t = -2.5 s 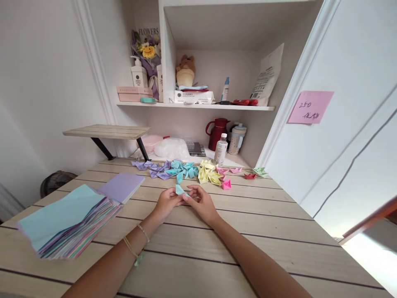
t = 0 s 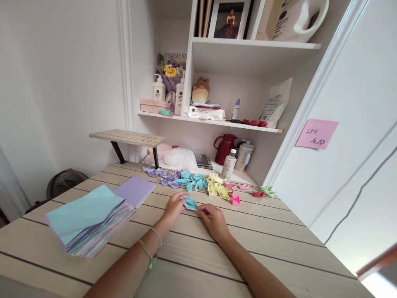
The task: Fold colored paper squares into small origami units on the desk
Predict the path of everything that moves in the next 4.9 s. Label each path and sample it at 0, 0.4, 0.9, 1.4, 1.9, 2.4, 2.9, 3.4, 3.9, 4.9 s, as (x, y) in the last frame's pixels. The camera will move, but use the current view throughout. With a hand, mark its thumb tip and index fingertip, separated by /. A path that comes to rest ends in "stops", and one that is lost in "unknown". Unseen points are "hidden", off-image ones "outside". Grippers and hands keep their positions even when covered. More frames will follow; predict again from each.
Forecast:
light blue folded origami piece: (190, 204) (188, 205) (194, 209) (200, 212) (201, 214) (196, 211) (202, 211) (198, 207) (193, 204) hidden
left hand: (188, 201)/(188, 194) (185, 204)/(186, 194) (193, 205)/(194, 199) (202, 215)/(201, 199) (203, 217)/(202, 199) (200, 210)/(195, 197) (205, 210)/(202, 198) (201, 206)/(197, 198) (194, 204)/(190, 199) (191, 201)/(192, 198)
right hand: (200, 212)/(197, 211) (199, 214)/(194, 215) (201, 208)/(200, 207) (200, 211)/(197, 206) (201, 212)/(198, 209) (198, 215)/(194, 209) (200, 210)/(199, 210) (205, 202)/(201, 200) (194, 218)/(195, 210) (140, 207)/(138, 193)

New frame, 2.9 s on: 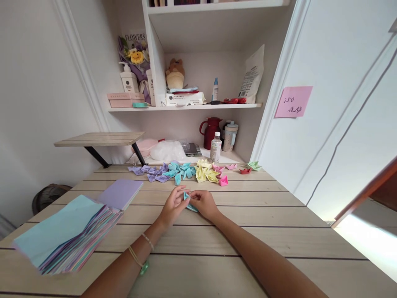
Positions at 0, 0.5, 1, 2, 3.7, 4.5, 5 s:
light blue folded origami piece: (188, 201) (185, 197) (180, 196) hidden hidden hidden hidden
light blue paper square: (59, 227) (59, 227) (59, 227) (59, 227) (186, 195) (186, 185) (188, 183)
left hand: (189, 200)/(187, 188) (186, 197)/(183, 189) (180, 196)/(177, 191) (178, 193)/(179, 190) (182, 198)/(179, 184) (179, 190)/(173, 184) (177, 189)/(175, 188)
right hand: (187, 200)/(186, 200) (191, 191)/(187, 190) (181, 209)/(182, 201) (121, 212)/(117, 198) (199, 194)/(200, 193) (195, 193)/(195, 192) (196, 190)/(194, 192)

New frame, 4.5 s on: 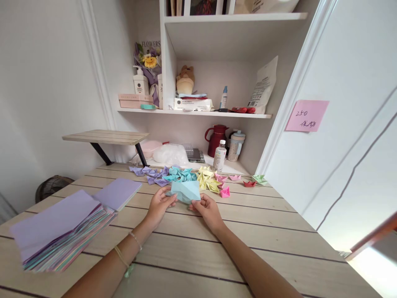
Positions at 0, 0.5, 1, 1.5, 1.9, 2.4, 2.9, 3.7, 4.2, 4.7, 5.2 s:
light blue paper square: (185, 191) (187, 190) (185, 194) (180, 193) (179, 197) (177, 194) (181, 199) (185, 191) (184, 195) (183, 196) (185, 201)
left hand: (177, 196)/(171, 189) (175, 195)/(173, 193) (180, 200)/(178, 198) (178, 198)/(166, 188) (178, 200)/(164, 186) (176, 198)/(165, 186) (178, 200)/(164, 184) (183, 200)/(182, 205) (184, 207)/(181, 193) (182, 201)/(177, 190) (182, 201)/(182, 202)
right hand: (194, 202)/(193, 200) (195, 199)/(193, 200) (190, 203)/(192, 207) (189, 206)/(184, 198) (187, 215)/(185, 198) (191, 206)/(195, 205) (185, 219)/(182, 207) (189, 206)/(191, 208) (189, 209)/(188, 202) (193, 201)/(190, 196) (190, 207)/(194, 210)

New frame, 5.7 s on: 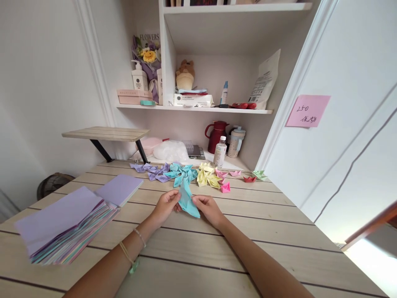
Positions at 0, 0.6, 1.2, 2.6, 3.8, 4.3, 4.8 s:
left hand: (182, 196)/(184, 198) (184, 198)/(185, 201) (183, 195)/(186, 200) (183, 199)/(183, 197) (184, 199)/(183, 196) (186, 201)/(186, 198) (188, 203)/(187, 203)
right hand: (192, 201)/(189, 206) (193, 199)/(198, 208) (192, 204)/(188, 201) (193, 200)/(192, 201) (191, 200)/(188, 208) (188, 204)/(184, 200) (189, 208)/(183, 203)

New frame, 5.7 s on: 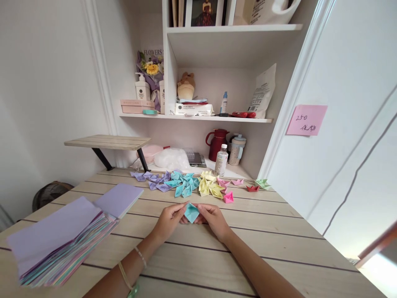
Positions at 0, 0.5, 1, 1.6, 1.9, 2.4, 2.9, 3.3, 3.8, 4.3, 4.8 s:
left hand: (188, 209)/(192, 206) (188, 210)/(188, 207) (188, 213)/(189, 213) (193, 219)/(194, 209) (192, 215)/(190, 205) (186, 216)/(191, 214) (190, 217)/(189, 212) (184, 219)/(186, 207) (188, 217)/(187, 209) (184, 219)/(191, 213) (185, 212)/(188, 211)
right hand: (198, 208)/(190, 208) (198, 207)/(197, 207) (193, 214)/(189, 212) (197, 213)/(191, 206) (197, 212)/(195, 210) (194, 214)/(190, 209) (193, 215)/(191, 218) (192, 217)/(189, 219) (193, 216)/(192, 218) (190, 218)/(190, 221) (191, 219)/(189, 221)

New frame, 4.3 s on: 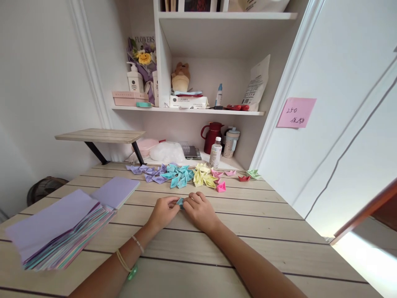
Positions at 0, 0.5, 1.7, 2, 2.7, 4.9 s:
lavender paper square: (53, 222) (53, 222) (53, 222) (53, 222) (53, 222) (179, 204)
left hand: (179, 208)/(185, 202) (180, 201)/(183, 200) (185, 202)/(182, 200) (183, 201)/(180, 202) (181, 199)/(178, 191) (178, 196)/(176, 183)
right hand: (185, 206)/(184, 209) (185, 207)/(184, 209) (185, 206)/(185, 199) (185, 207)/(186, 203) (187, 203)/(187, 201) (191, 203)/(191, 200)

